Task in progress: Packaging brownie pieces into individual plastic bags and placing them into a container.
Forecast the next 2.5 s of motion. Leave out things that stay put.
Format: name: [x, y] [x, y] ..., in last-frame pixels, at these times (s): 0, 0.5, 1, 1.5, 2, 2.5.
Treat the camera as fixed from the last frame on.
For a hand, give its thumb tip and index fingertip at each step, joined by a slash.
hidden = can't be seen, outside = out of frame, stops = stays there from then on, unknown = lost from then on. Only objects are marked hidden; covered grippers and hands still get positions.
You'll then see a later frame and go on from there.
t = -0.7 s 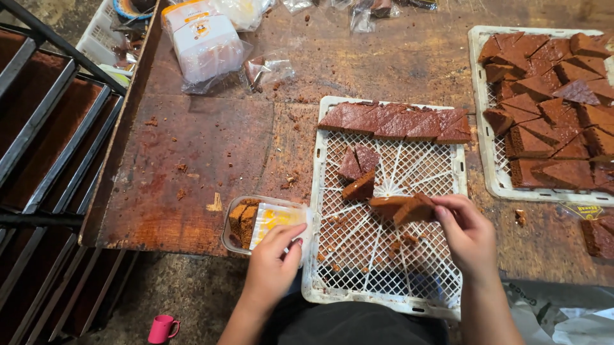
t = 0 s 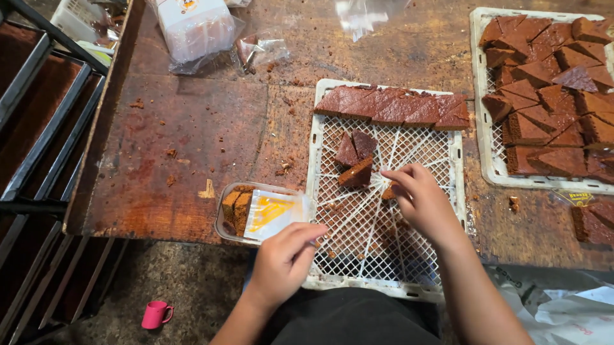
triangular brownie piece: [391, 192] [411, 191] [400, 192] [410, 194] [326, 211] [398, 198]
small clear plastic bag: hidden hidden hidden hidden [331, 211] [391, 189]
left hand: [307, 244]/[324, 231] [295, 238]/[309, 230] [297, 233]/[295, 212] [286, 240]/[294, 234] [339, 266]/[366, 240] [296, 239]/[299, 228]
right hand: [399, 193]/[382, 174] [407, 204]/[411, 204] [429, 185]/[442, 202] [418, 204]/[407, 183] [356, 227]/[354, 204] [404, 179]/[386, 177]

